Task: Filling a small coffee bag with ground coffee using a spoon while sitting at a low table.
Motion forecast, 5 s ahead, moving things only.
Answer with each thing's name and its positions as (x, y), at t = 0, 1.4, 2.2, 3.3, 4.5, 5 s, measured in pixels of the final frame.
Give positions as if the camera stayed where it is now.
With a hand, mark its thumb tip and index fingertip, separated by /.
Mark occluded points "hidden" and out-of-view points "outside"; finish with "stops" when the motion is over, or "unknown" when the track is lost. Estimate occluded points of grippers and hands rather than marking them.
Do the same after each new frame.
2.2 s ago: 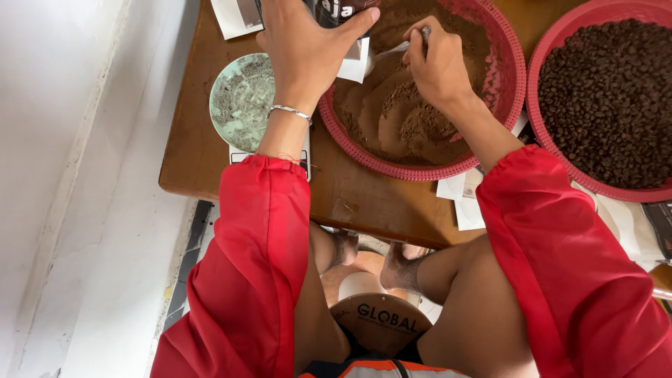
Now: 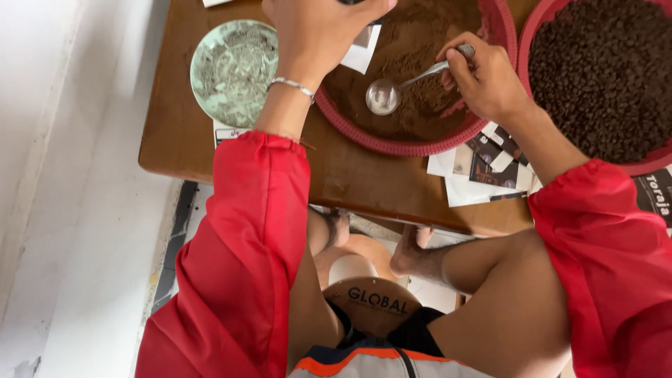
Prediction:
metal spoon: (417, 79) (428, 83) (394, 66) (402, 59) (495, 15) (464, 80)
right hand: (449, 54)/(442, 57) (464, 61)/(451, 62) (424, 52)/(416, 50) (421, 56)/(425, 48) outside/(534, 3) (505, 62)/(497, 64)

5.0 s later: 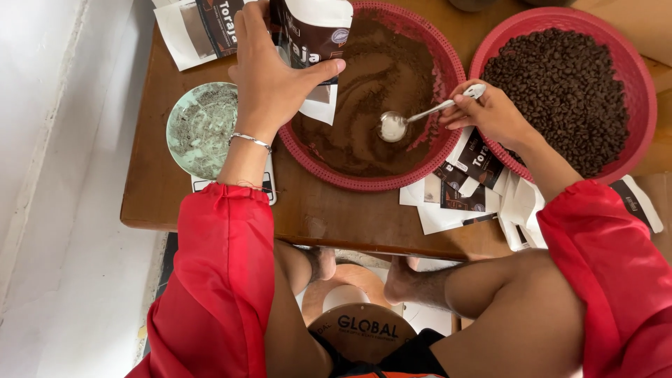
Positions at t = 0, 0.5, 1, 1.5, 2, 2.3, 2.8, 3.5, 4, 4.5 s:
metal spoon: (425, 113) (462, 90) (428, 106) (460, 80) (429, 107) (449, 82) (417, 112) (422, 110) (410, 86) (383, 127)
left hand: (339, 62)/outside (340, 64)/(278, 0) (344, 66)/outside (341, 68)/(279, 2) (342, 68)/(284, 9) (340, 68)/(287, 15) (342, 69)/(289, 15) (340, 69)/(294, 20) (342, 69)/(288, 13) (342, 69)/(287, 14)
right hand: (460, 95)/(453, 97) (503, 84)/(490, 87) (468, 99)/(455, 96) (488, 85)/(482, 79) (462, 98)/(452, 99) (489, 77)/(479, 75) (449, 95)/(437, 97) (457, 87)/(445, 93) (441, 75)/(434, 74) (410, 107)/(405, 107)

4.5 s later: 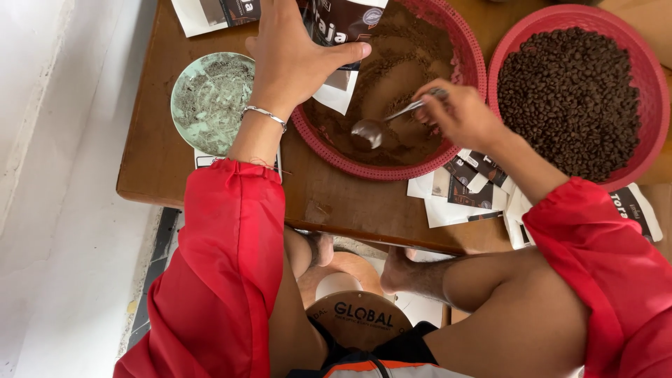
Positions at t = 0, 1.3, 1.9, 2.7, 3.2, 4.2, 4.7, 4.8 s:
brown and white Toraja coffee bag: (341, 27) (345, 30) (342, 31) (340, 31) (354, 56) (370, 70) (345, 29) (347, 26)
metal spoon: (397, 114) (441, 91) (452, 100) (417, 114) (484, 56) (489, 4) (471, 29) (427, 75)
left hand: (363, 48)/outside (364, 51)/outside (364, 51)/outside (362, 54)/outside (363, 92)/(322, 18) (376, 109)/(342, 36) (367, 48)/outside (366, 29)/outside
right hand: (427, 96)/(421, 95) (471, 84)/(463, 78) (481, 72)/(475, 78) (451, 82)/(441, 91) (539, 27)/(524, 34) (544, 21)/(538, 16) (519, 38)/(504, 26) (471, 77)/(455, 62)

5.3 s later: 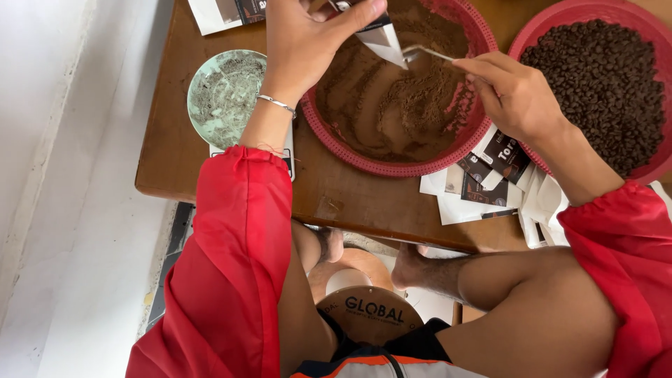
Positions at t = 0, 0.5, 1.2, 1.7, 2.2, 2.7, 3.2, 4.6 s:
brown and white Toraja coffee bag: (368, 15) (368, 13) (368, 16) (358, 27) (386, 45) (386, 43) (365, 7) (372, 21)
metal spoon: (439, 56) (436, 92) (402, 118) (479, 40) outside outside (433, 98) (435, 81)
left hand: (375, 8)/outside (383, 9)/outside (388, 29)/outside (367, 66)/outside (390, 85)/(356, 14) (391, 80)/(356, 12) (389, 14)/outside (390, 41)/outside
right hand: (476, 80)/(459, 63) (482, 70)/(466, 77) (438, 98)/(431, 102) (532, 30)/(523, 32) (569, 9)/outside (571, 9)/outside (491, 67)/(479, 82) (481, 63)/(468, 77)

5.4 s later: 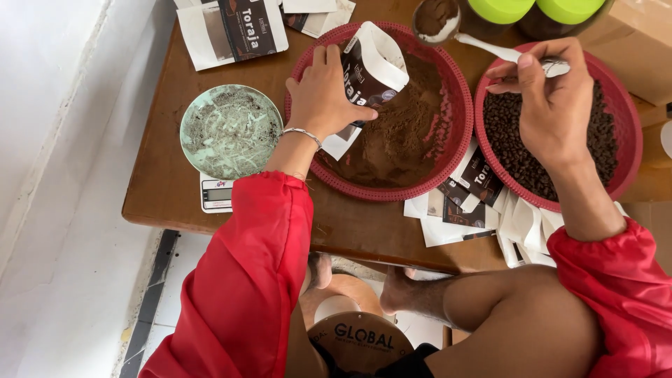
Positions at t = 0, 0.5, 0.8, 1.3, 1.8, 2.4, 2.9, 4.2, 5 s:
brown and white Toraja coffee bag: (368, 81) (369, 80) (368, 80) (358, 74) (353, 75) (361, 82) (371, 85) (351, 36) (359, 76)
metal spoon: (483, 45) (455, 38) (454, 41) (483, 53) (408, 117) (445, 79) (460, 43) (426, 77) (460, 64)
left hand: (372, 115)/(338, 55) (376, 113)/(341, 57) (375, 112)/(338, 53) (369, 103)/(328, 46) (366, 103)/(323, 50) (370, 111)/(330, 55) (375, 119)/(339, 61) (374, 51)/outside (363, 109)/(328, 47)
right hand: (523, 57)/(528, 57) (482, 82)/(499, 74) (479, 90)/(491, 84) (523, 55)/(518, 59) (455, 102)/(444, 111) (476, 87)/(477, 89) (492, 76)/(508, 67) (449, 104)/(444, 87) (502, 71)/(488, 60)

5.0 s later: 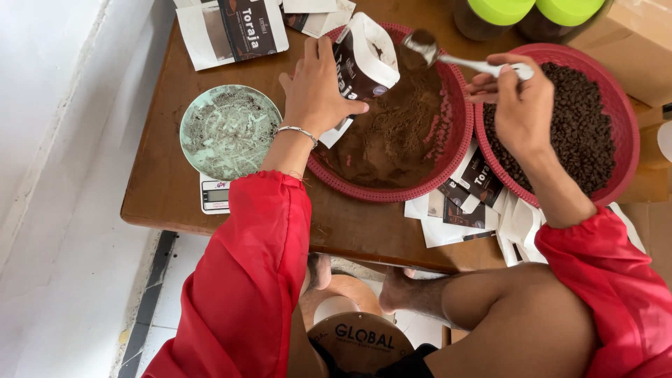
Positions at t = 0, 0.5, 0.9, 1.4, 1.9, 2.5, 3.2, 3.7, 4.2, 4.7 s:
brown and white Toraja coffee bag: (360, 73) (370, 77) (368, 77) (357, 48) (362, 48) (365, 54) (376, 61) (378, 65) (382, 69) (380, 71)
metal spoon: (462, 62) (458, 34) (470, 29) (420, 112) (409, 111) (392, 120) (386, 135) (393, 139) (411, 147) (412, 147)
left hand: (364, 107)/(329, 44) (373, 109)/(339, 50) (375, 108)/(338, 47) (378, 64)/outside (382, 64)/(333, 9) (383, 69)/(339, 16) (391, 77)/(358, 32) (394, 81)/(360, 28) (393, 87)/(360, 25) (392, 91)/(361, 28)
right hand: (504, 70)/(490, 58) (511, 63)/(498, 37) (520, 63)/(512, 35) (458, 108)/(445, 102) (444, 116)/(433, 107) (426, 120)/(417, 116) (421, 127)/(408, 126) (431, 126)/(416, 129) (445, 130)/(432, 136) (446, 129)/(432, 134)

